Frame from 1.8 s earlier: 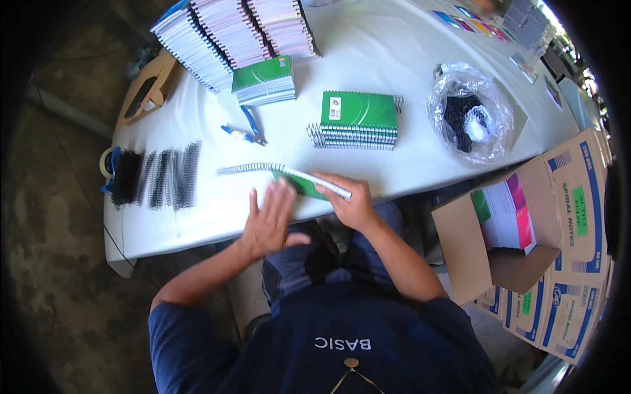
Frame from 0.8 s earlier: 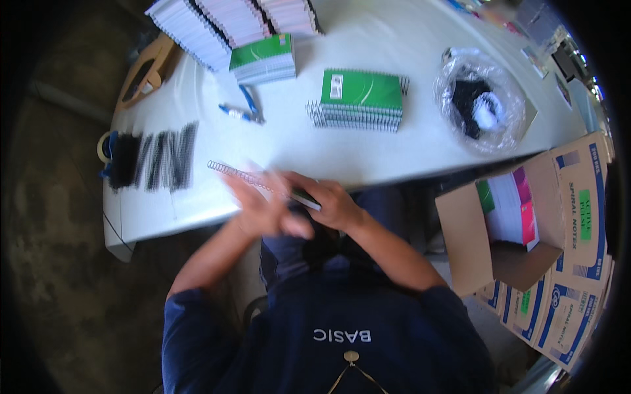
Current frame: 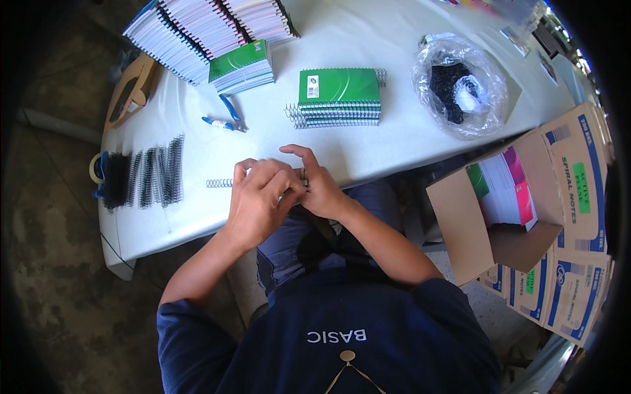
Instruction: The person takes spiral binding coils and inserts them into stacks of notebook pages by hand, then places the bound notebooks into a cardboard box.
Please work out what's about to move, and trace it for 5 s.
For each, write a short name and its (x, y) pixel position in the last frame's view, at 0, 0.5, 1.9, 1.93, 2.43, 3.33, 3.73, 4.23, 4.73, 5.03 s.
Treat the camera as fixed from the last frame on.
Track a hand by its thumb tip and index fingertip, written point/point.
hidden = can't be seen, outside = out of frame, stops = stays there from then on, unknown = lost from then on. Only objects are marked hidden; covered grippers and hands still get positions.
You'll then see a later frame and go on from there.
small green notebook: (281, 183) (282, 177) (324, 79) (325, 79) (342, 85) stops
black spiral coil: (231, 183) (227, 173) (330, 61) (333, 62) (348, 66) stops
small green notebook: (238, 60) (238, 60) (238, 60) (238, 60) (238, 60) (282, 160) (289, 157) (292, 154) (289, 157) (287, 160)
black spiral coil: hidden hidden hidden hidden hidden (172, 152) (175, 151) (231, 157) (217, 156) (233, 151)
left hand: (296, 198)/(302, 173) (292, 183)/(297, 171) (364, 81)/(353, 63) (365, 81)/(353, 64) (286, 72)/(279, 71) (179, 154)/(169, 159) (184, 148)/(178, 151) (224, 159)/(227, 169) (231, 155)/(223, 140) (255, 168)/(237, 130)
right hand: (289, 187)/(285, 147) (287, 184)/(285, 144) (380, 89)/(386, 74) (381, 89)/(386, 74) (357, 91)/(379, 88) (288, 163)/(275, 143) (291, 161)/(275, 146) (293, 157)/(281, 142) (290, 161)/(278, 149) (291, 168)/(281, 152)

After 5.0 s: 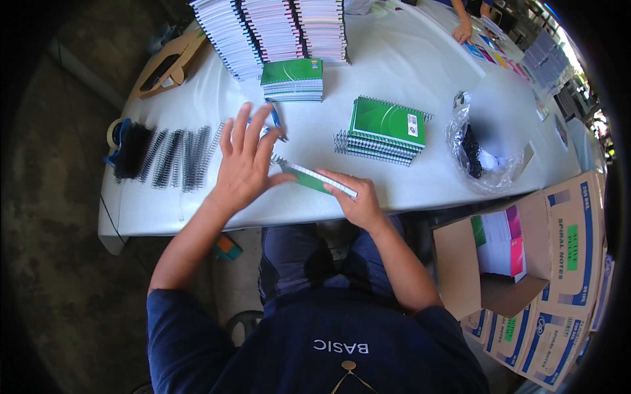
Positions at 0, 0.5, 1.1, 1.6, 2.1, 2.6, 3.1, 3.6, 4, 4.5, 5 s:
small green notebook: (315, 179) (324, 187) (309, 208) (308, 217) (315, 211) (322, 212) (311, 194) (319, 193) (400, 129) (384, 118) (385, 120)
black spiral coil: (273, 158) (283, 149) (273, 184) (263, 194) (279, 187) (269, 178) (272, 173) (340, 146) (405, 126) (383, 136) (379, 136)
left hand: (289, 180)/(282, 139) (260, 190)/(248, 159) (300, 222)/(262, 167) (293, 232)/(253, 177) (318, 257)/(304, 204) (336, 245)/(325, 193) (320, 203)/(331, 191) (326, 194)/(327, 187) (358, 128)/(358, 107) (343, 104)/(341, 114) (274, 84)/(279, 75)
right hand: (325, 188)/(319, 171) (337, 194)/(334, 180) (318, 210)/(310, 196) (316, 214)/(302, 201) (312, 212)/(306, 188) (306, 209)/(312, 169) (311, 199)/(320, 162) (305, 195)/(317, 159) (410, 143)/(412, 127) (409, 136)/(414, 130) (404, 148)/(428, 138)

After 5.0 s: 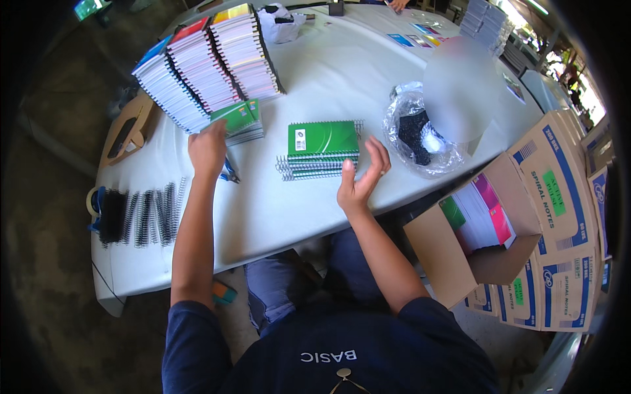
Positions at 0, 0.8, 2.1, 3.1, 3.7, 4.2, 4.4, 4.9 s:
small green notebook: (236, 116) (274, 211) (279, 207) (280, 239) (283, 242) (249, 230) (271, 229) (280, 216)
black spiral coil: (195, 221) (195, 221) (215, 236) (227, 225) (241, 229) (240, 221) (239, 221) (276, 217)
left hand: (220, 131)/(224, 122) (243, 211)/(240, 185) (224, 196)/(228, 220) (281, 280)/(258, 241) (296, 293)/(276, 248) (309, 269)/(278, 221) (291, 239)/(284, 216) (290, 225)/(285, 198)
right hand: (343, 160)/(363, 143) (286, 212)/(280, 199) (291, 210)/(277, 200) (286, 238)/(266, 226) (287, 238)/(267, 222) (272, 241)/(260, 223) (276, 237)/(269, 217) (284, 224)/(279, 203)

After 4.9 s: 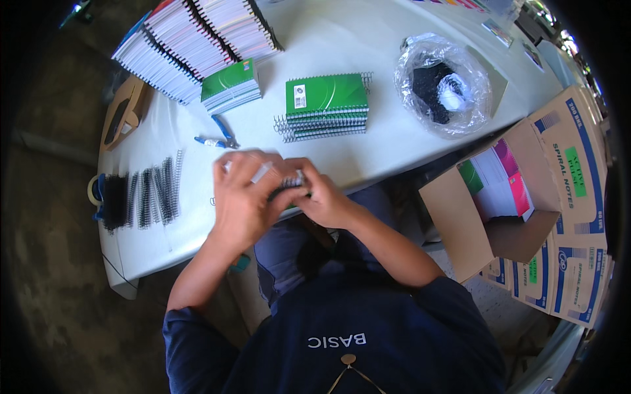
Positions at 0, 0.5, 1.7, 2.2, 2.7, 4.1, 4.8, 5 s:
small green notebook: (281, 183) (333, 86) (324, 91) stops
black spiral coil: (276, 185) (334, 69) (326, 73) stops
small green notebook: (228, 80) (228, 80) (274, 169) (280, 166) (281, 171) (272, 216) (268, 216) (259, 219)
black spiral coil: hidden hidden (172, 173) (222, 177) (226, 172) (205, 201) (225, 196) (238, 204)
left hand: (293, 193)/(285, 162) (340, 104)/(338, 86) (175, 166)/(169, 166) (215, 177)/(224, 172) (223, 168)/(229, 186) (281, 230)/(223, 191) (305, 250)/(272, 207) (277, 221)/(216, 192)
right hand: (287, 191)/(281, 169) (378, 86)/(378, 74) (292, 163)/(280, 153) (282, 173)/(270, 158) (285, 176)/(270, 164) (279, 216)/(259, 207) (274, 217)/(255, 194) (271, 222)/(252, 203)

